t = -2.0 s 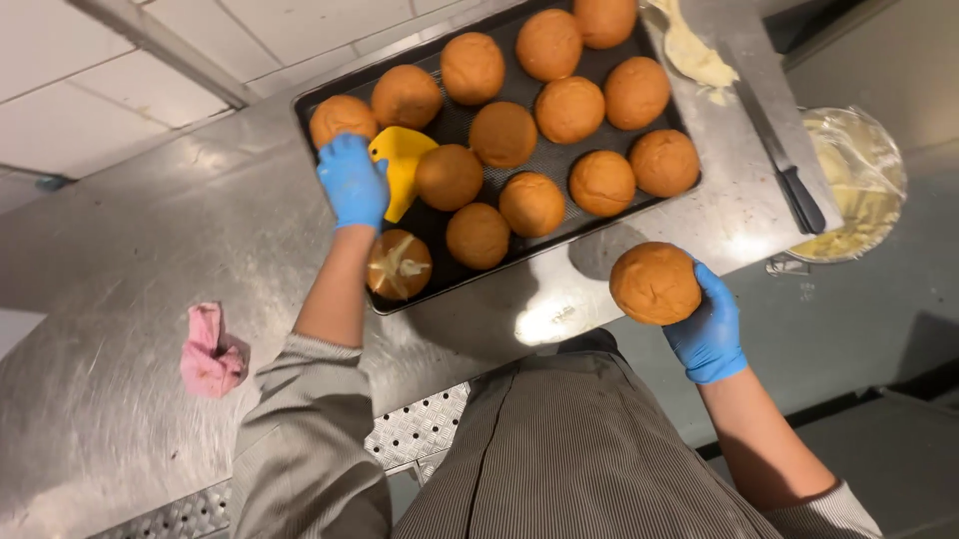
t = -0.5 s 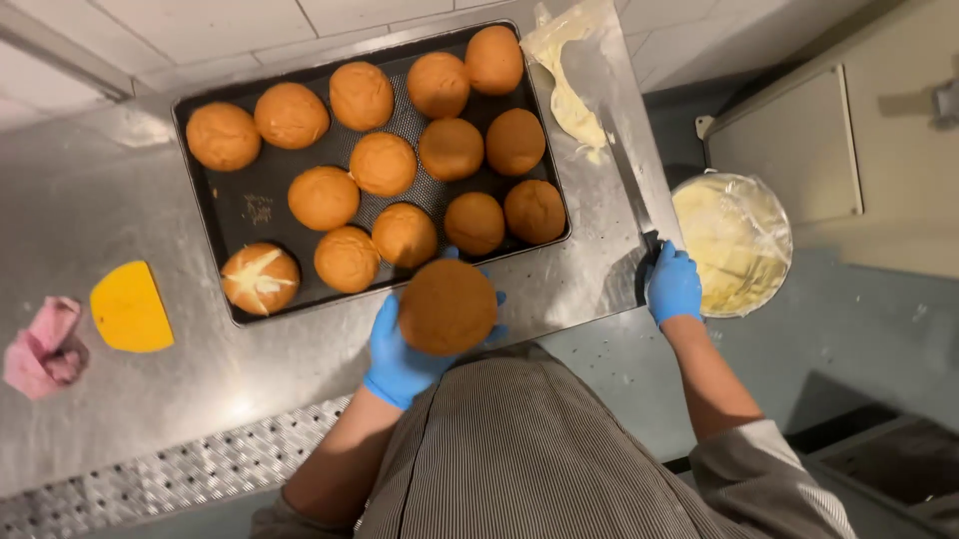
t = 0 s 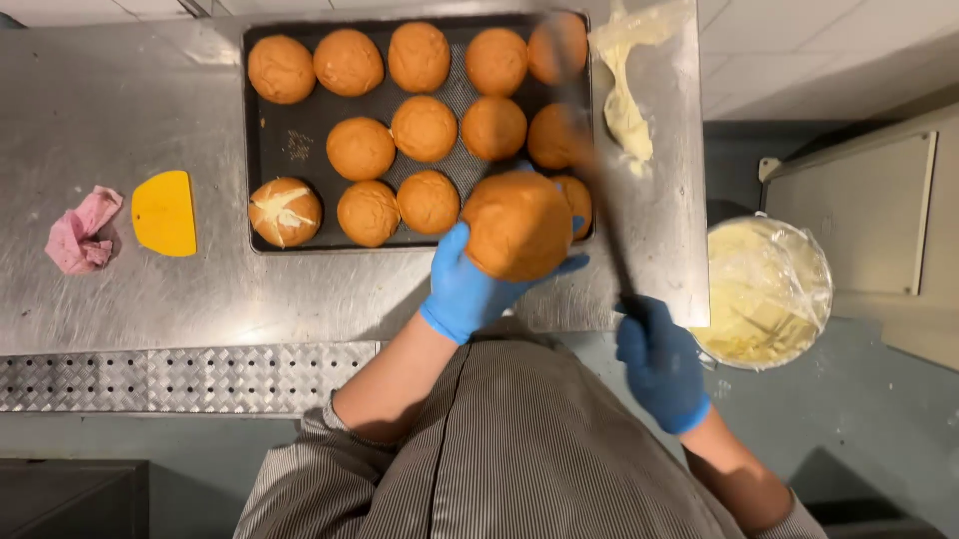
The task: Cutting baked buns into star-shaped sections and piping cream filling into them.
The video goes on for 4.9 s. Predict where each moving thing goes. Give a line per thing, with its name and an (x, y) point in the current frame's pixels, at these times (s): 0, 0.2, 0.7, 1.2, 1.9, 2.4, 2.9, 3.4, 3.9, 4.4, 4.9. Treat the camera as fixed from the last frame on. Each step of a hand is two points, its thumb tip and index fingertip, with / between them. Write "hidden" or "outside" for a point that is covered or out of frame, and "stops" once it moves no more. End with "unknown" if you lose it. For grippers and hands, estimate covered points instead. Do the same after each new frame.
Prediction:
long serrated knife with black handle: (599, 202) (537, 196) (520, 248) (519, 257) (516, 248) (547, 279) (540, 270) (600, 228) (557, 238) (548, 285) (421, 245)
round golden bun: (517, 226) (517, 229) (502, 219) (520, 252) (517, 244) (519, 239) (535, 251) (509, 233) (537, 219) (521, 219) (418, 201)
left hand: (450, 208)/(533, 183) (456, 216)/(525, 192) (450, 236)/(512, 185) (458, 262)/(518, 209) (443, 236)/(516, 207) (467, 240)/(531, 201) (466, 252)/(531, 212) (432, 241)/(527, 188) (476, 215)/(539, 184) (461, 214)/(528, 184) (333, 211)/(389, 174)
right hand: (631, 317)/(627, 296) (600, 333)/(606, 310) (596, 360)/(606, 343) (584, 367)/(594, 352) (613, 382)/(619, 359) (613, 392)/(624, 377) (605, 377)/(613, 362) (658, 391)/(659, 366) (612, 376)/(623, 364) (603, 384)/(612, 367) (518, 348)/(528, 339)

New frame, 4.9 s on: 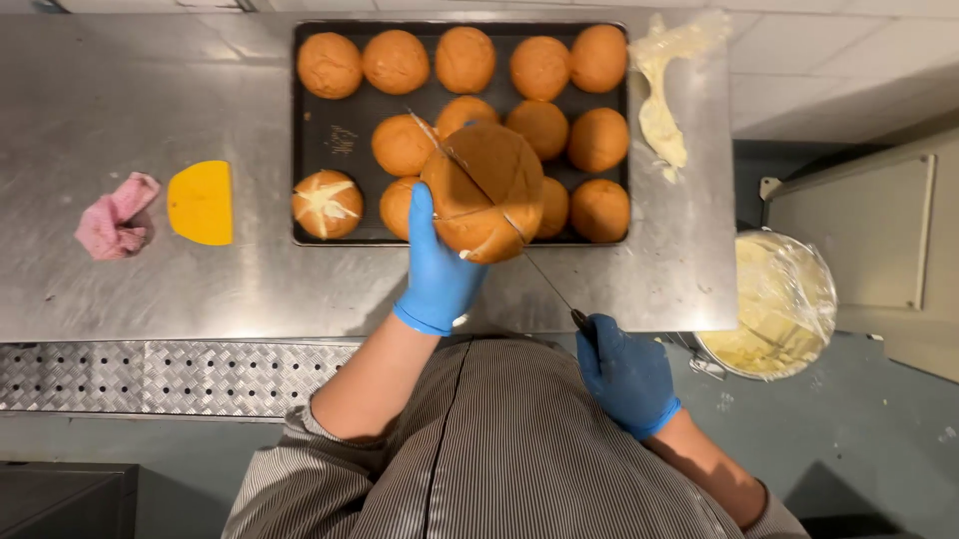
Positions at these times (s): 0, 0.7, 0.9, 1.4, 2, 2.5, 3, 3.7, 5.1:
long serrated knife with black handle: (509, 228) (499, 183) (567, 187) (663, 229) (720, 226) (819, 192) (693, 49) (716, 127) (613, 234)
round golden bun: (482, 193) (338, 139) (332, 128) stops
round golden bun: (402, 144) (402, 144) (402, 144) (398, 118) (567, 279) (679, 253) (604, 112) (626, 104) (626, 104)
round golden bun: (402, 208) (402, 208) (402, 208) (402, 208) (402, 208) (424, 176) (522, 209) (580, 237) (623, 240)
left hand: (425, 193)/(473, 162) (307, 109)/(311, 106) (331, 101)/(311, 72) (401, 147)/(413, 86) (534, 296)/(560, 204) (450, 203)/(431, 140) (547, 236)/(537, 153) (546, 252)/(603, 197) (596, 240)/(636, 199)
right hand: (580, 338)/(590, 329) (515, 303)/(510, 303) (548, 319)/(542, 316) (564, 346)/(565, 339) (604, 290)/(608, 298) (714, 241)/(724, 255) (628, 124)/(639, 137) (670, 261)/(660, 243) (677, 367)/(680, 350)

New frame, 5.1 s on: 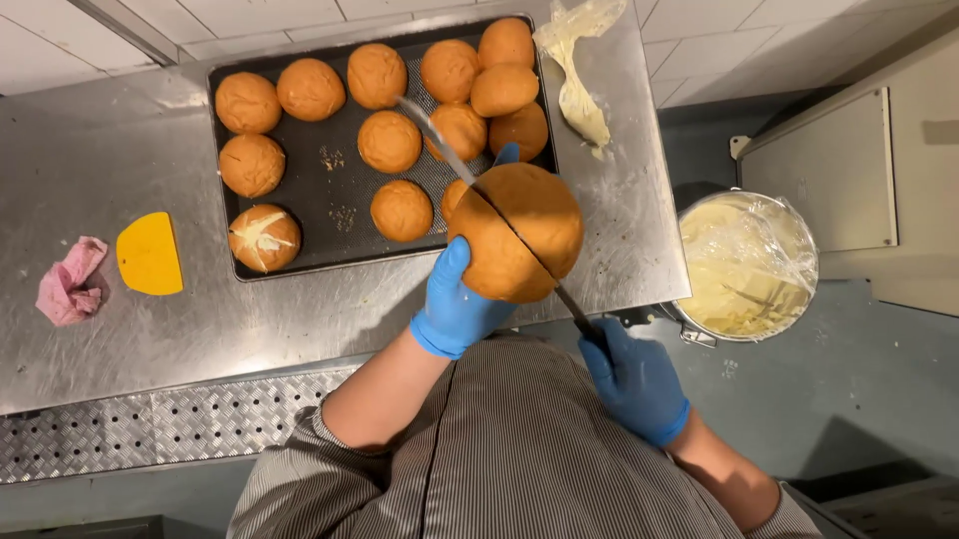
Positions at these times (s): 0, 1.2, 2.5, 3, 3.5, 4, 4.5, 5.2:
long serrated knife with black handle: (509, 228) (532, 210) (516, 201) (529, 206) (516, 202) (483, 228) (425, 186) (562, 134)
round golden bun: (515, 232) (548, 262) (497, 222) (538, 237) (512, 205) (457, 203) (353, 187) (339, 231)
left hand: (447, 240)/(506, 192) (479, 241)/(529, 207) (423, 213)/(487, 181) (470, 227)/(515, 189) (449, 205)/(496, 176) (387, 193)/(439, 161) (329, 182)/(310, 169) (421, 232)/(394, 171)
right hand: (588, 349)/(591, 332) (589, 351)/(599, 342) (593, 362)/(591, 346) (585, 354)/(594, 343) (577, 347)/(582, 330) (543, 339)/(547, 327) (485, 257)/(487, 253) (568, 251)/(568, 254)

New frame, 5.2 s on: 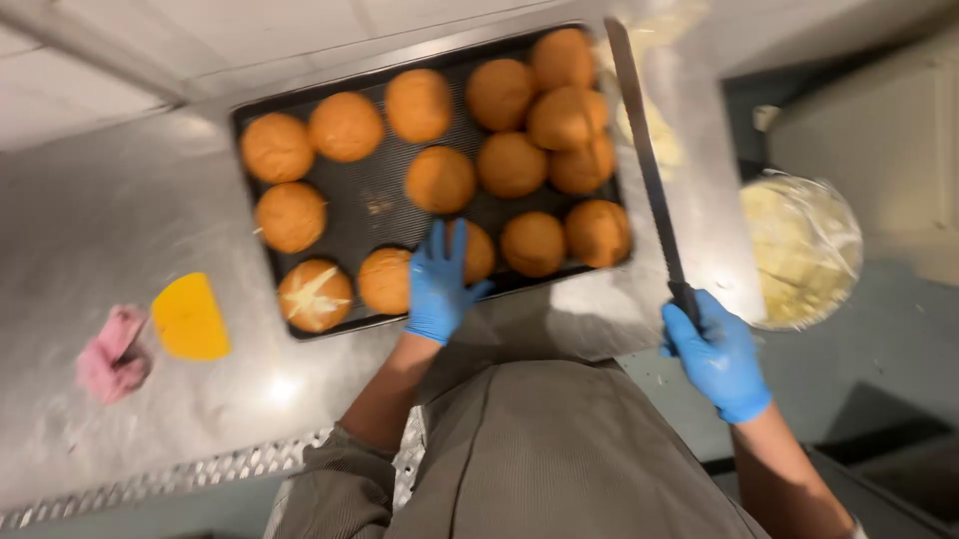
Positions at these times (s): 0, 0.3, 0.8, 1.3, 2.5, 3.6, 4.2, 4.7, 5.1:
long serrated knife with black handle: (653, 180) (763, 177) (817, 184) (644, 243) (611, 273) (646, 291) (631, 313) (616, 298) (678, 271)
round golden bun: (463, 252) (557, 268) (653, 313) (629, 274) (648, 312) (655, 326) (651, 346) (655, 349) (638, 337)
left hand: (487, 284)/(456, 223) (581, 313)/(566, 235) (631, 358)/(667, 265) (583, 299)/(624, 250) (600, 322)/(642, 258) (587, 327)/(638, 282) (581, 347)/(650, 292) (565, 368)/(638, 290) (552, 335)/(645, 285)
right hand: (670, 313)/(666, 313) (696, 311)/(696, 295) (745, 322)/(751, 294) (723, 410)/(722, 396) (689, 414)/(697, 405) (728, 455)/(742, 446) (705, 451)/(711, 429) (710, 438)/(716, 421) (771, 471)/(764, 454)

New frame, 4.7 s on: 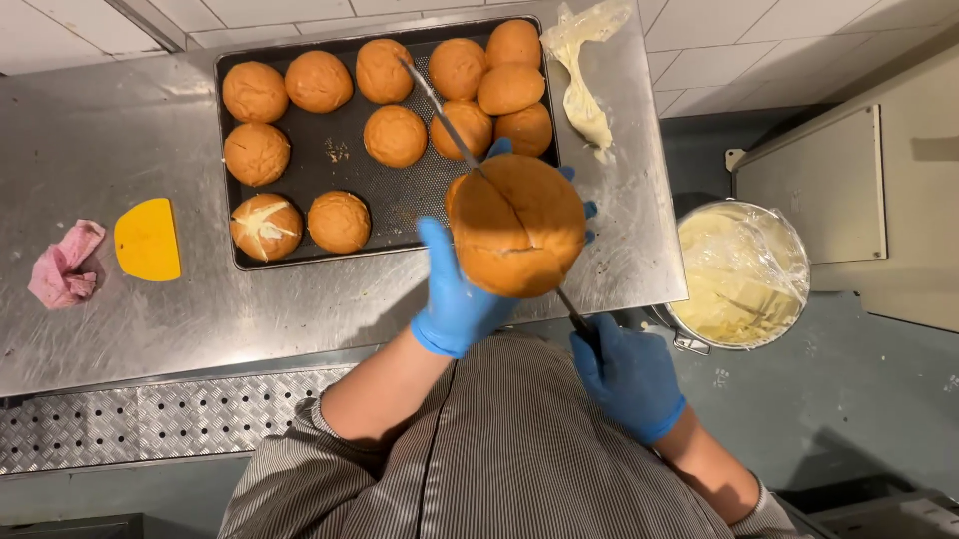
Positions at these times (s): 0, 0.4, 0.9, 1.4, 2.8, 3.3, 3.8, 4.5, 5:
long serrated knife with black handle: (506, 207) (544, 164) (535, 227) (538, 204) (595, 181) (634, 161) (739, 112) (533, 168) (544, 195)
round golden bun: (517, 226) (501, 212) (507, 188) (536, 194) (396, 216) stops
round golden bun: (458, 195) (458, 195) (458, 195) (458, 195) (458, 195) (473, 192) (619, 211) (545, 195) (550, 209)
left hand: (426, 216)/(505, 172) (419, 189)/(507, 163) (453, 180)/(510, 146) (472, 179)/(522, 150) (389, 222)/(366, 189) (494, 225)/(472, 162) (586, 255)/(571, 157) (484, 196)/(538, 166) (509, 217)/(543, 187)
right hand: (580, 340)/(588, 328) (614, 350)/(610, 336) (596, 357)/(601, 343) (588, 336)/(599, 330) (630, 284)/(630, 272) (642, 282)/(647, 267) (638, 230)/(638, 217) (599, 325)/(604, 305) (594, 338)/(599, 327)

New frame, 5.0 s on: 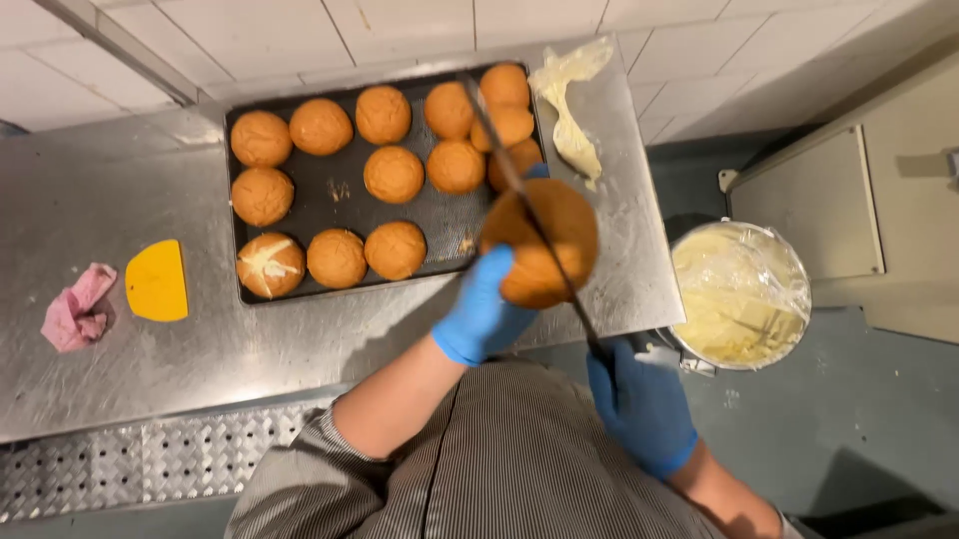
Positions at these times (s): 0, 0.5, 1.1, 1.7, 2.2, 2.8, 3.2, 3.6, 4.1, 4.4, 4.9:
long serrated knife with black handle: (536, 225) (514, 208) (538, 216) (530, 246) (537, 259) (519, 222) (603, 274) (531, 191) (532, 241) (529, 196) (511, 218)
round golden bun: (539, 243) (531, 236) (499, 217) (512, 220) (519, 239) (532, 262) (490, 248) (523, 249) (503, 209) (531, 231) (486, 194)
left hand: (502, 248)/(534, 218) (489, 244)/(526, 193) (446, 206)/(505, 179) (467, 220)/(514, 194) (467, 234)/(517, 200) (455, 248)/(522, 205) (435, 230)/(507, 203) (470, 229)/(526, 205) (460, 198)/(517, 171) (479, 210)/(530, 182) (440, 195)/(489, 160)
right hand: (591, 362)/(595, 352) (574, 345)/(581, 333) (603, 358)/(605, 341) (597, 367)/(605, 359) (592, 376)/(599, 365) (583, 366)/(590, 354) (624, 379)/(622, 360) (589, 360)/(593, 347) (584, 368)/(591, 357) (575, 346)/(582, 336) (561, 333)/(566, 325)

